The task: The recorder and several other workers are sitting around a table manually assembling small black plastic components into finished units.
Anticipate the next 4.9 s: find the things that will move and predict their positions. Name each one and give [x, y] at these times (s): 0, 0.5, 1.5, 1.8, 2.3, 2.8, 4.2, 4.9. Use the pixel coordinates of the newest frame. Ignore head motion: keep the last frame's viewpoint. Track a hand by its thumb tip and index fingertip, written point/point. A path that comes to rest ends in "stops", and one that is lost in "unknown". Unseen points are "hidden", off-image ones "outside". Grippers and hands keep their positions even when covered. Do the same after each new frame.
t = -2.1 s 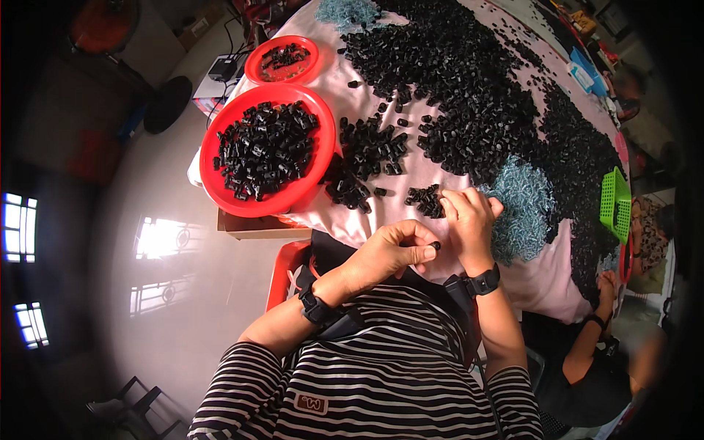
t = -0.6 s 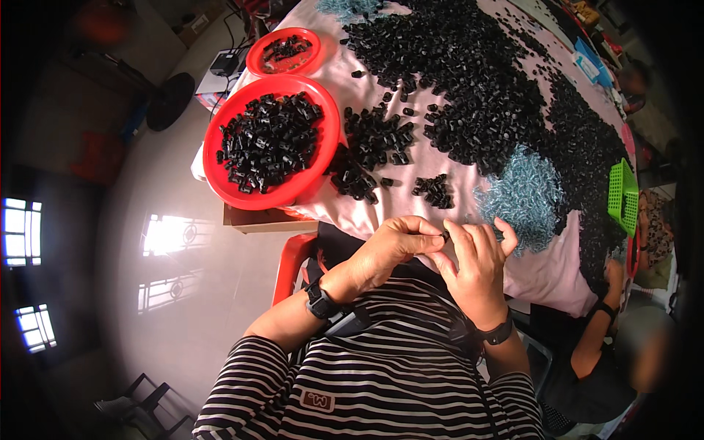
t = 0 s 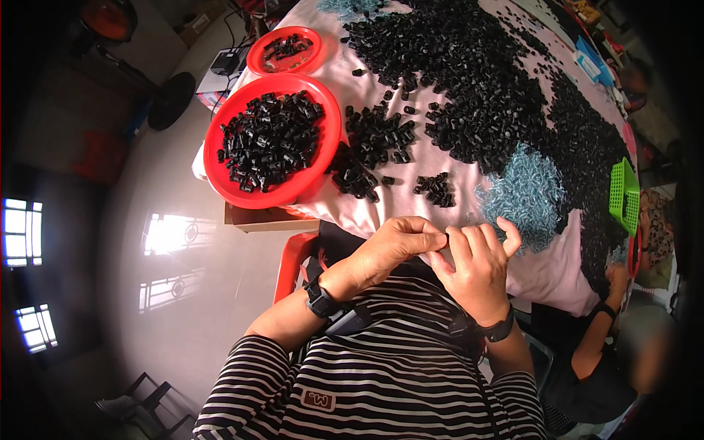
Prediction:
small black plastic housing: [447, 238] [441, 236] [430, 234] hidden hidden hidden hidden hidden
left hand: [444, 236]/[444, 242] [445, 246]/[438, 263] [426, 215]/[440, 236] [392, 175]/[402, 176] [361, 153]/[363, 132] [402, 191]/[402, 181] [444, 226]/[450, 222] [444, 237]/[452, 231]
right hand: [436, 249]/[451, 234] [437, 260]/[450, 264] [482, 211]/[483, 205] [473, 204]/[474, 201] [478, 208]/[477, 205] [488, 208]/[490, 206] [457, 219]/[457, 214] [461, 212]/[462, 206]

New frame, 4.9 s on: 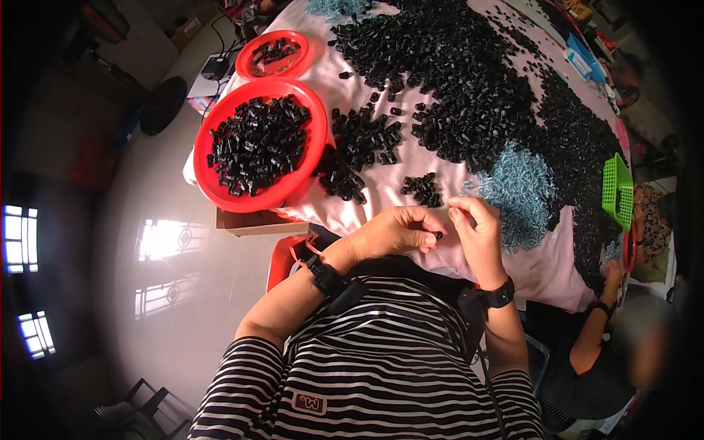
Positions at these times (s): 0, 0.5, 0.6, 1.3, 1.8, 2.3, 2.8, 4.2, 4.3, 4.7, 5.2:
left hand: [432, 237]/[441, 231] [433, 247]/[442, 242] [434, 247]/[442, 242] [432, 235]/[441, 230] [433, 238]/[439, 235] [430, 240]/[436, 236] [430, 239]/[438, 231] [438, 230]/[442, 239] [436, 229]/[440, 240] [436, 231]/[437, 240] [438, 231]/[438, 255]
right hand: [449, 212]/[450, 206] [439, 211]/[442, 201] [439, 210]/[442, 201] [440, 208]/[443, 198] [438, 210]/[441, 203] [439, 206]/[442, 204] [452, 213]/[454, 206] [433, 246]/[443, 221] [431, 247]/[441, 222] [425, 249]/[441, 226] [429, 246]/[445, 240]

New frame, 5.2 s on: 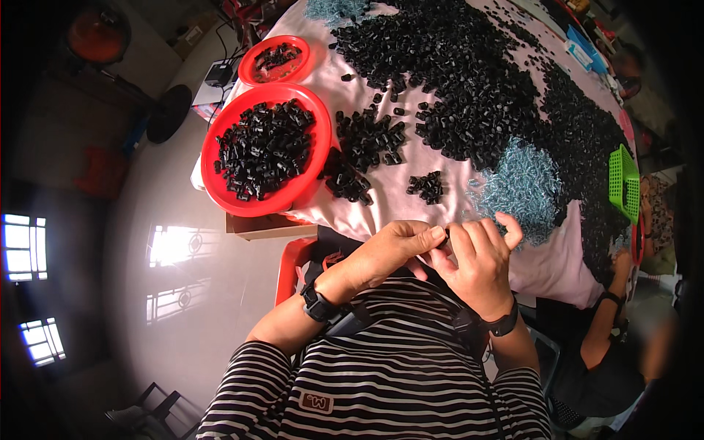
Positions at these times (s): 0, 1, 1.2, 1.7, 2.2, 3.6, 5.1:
small black plastic housing: hidden hidden hidden [425, 223] hidden hidden [442, 237]
left hand: [444, 229]/[445, 254] [364, 204]/[362, 192] [366, 203]/[361, 193] [420, 214]/[418, 220] [457, 228]/[460, 231] [450, 238]/[453, 235] [443, 245]/[447, 236]
right hand: [436, 245]/[452, 238] [484, 209]/[487, 205] [468, 215]/[471, 212] [475, 210]/[475, 202] [470, 208]/[476, 211] [472, 211]/[475, 204] [451, 238]/[452, 230]

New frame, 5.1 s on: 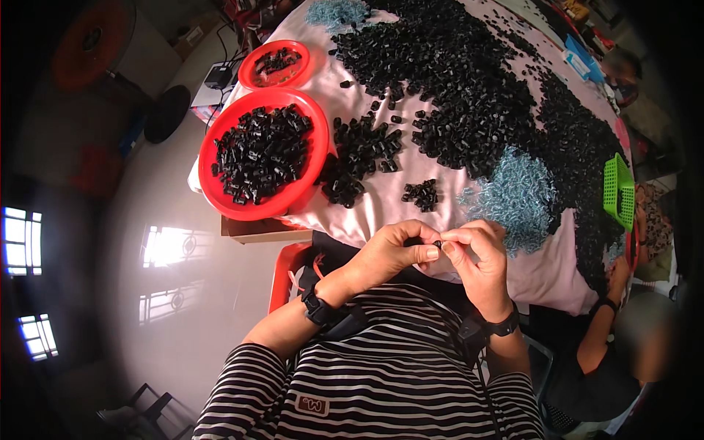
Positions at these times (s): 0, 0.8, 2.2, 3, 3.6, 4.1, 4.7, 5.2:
left hand: [437, 252]/[441, 243] [436, 264]/[443, 257] [431, 248]/[436, 240] [433, 248]/[434, 245] [429, 244]/[433, 249] [429, 244]/[430, 249] [433, 242]/[430, 268] [414, 216]/[427, 215]
right hand: [445, 245]/[446, 237] [439, 213]/[438, 208] [453, 237]/[452, 224] [440, 243]/[439, 228] [429, 261]/[434, 227] [426, 257]/[432, 229] [426, 259]/[437, 248] [441, 240]/[448, 212]

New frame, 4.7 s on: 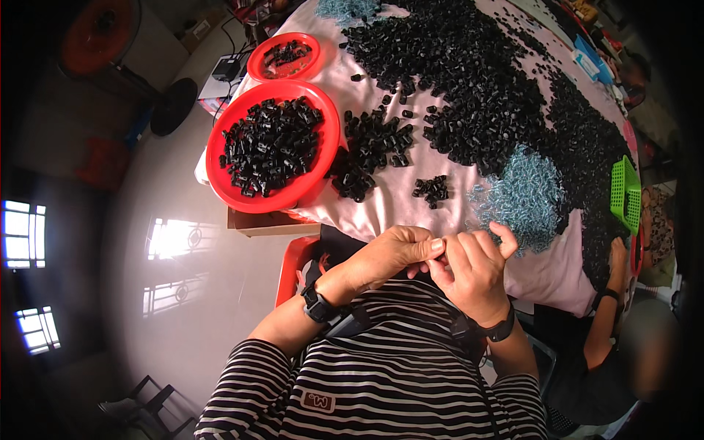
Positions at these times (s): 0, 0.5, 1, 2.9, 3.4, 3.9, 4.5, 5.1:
left hand: [443, 239]/[439, 265] [424, 212]/[437, 211] [394, 185]/[413, 192] unknown
right hand: [436, 256]/[447, 245] [451, 237]/[459, 208] [464, 236]/[463, 221] unknown

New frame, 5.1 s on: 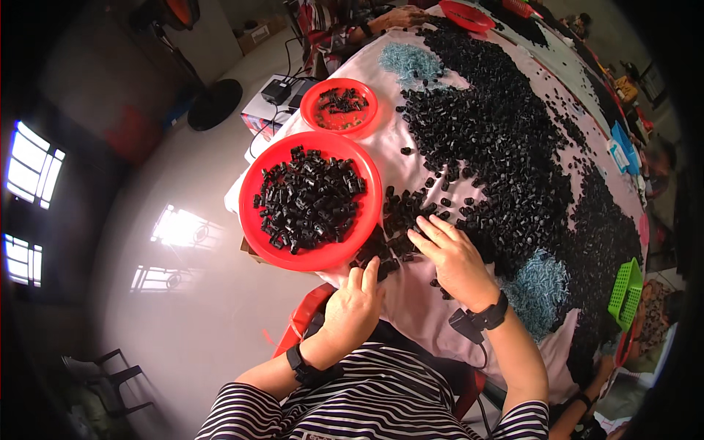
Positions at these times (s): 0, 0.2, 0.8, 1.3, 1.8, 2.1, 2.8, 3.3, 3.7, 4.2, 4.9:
left hand: [381, 293]/[373, 259] [388, 291]/[385, 259] [372, 284]/[358, 272] [375, 286]/[351, 251] [375, 284]/[361, 255] [382, 285]/[382, 257] [381, 287]/[383, 257] [379, 284]/[367, 259] [391, 295]/[388, 283] [395, 301]/[393, 287] [401, 300]/[396, 286]
right hand: [437, 254]/[415, 232] [442, 254]/[423, 231] [397, 255]/[385, 236] [405, 241]/[403, 237] [399, 242]/[401, 236] [401, 240]/[407, 237] [405, 260]/[407, 255] [451, 280]/[453, 277] [455, 288]/[458, 282] [425, 255]/[420, 252] [418, 251]/[420, 248]

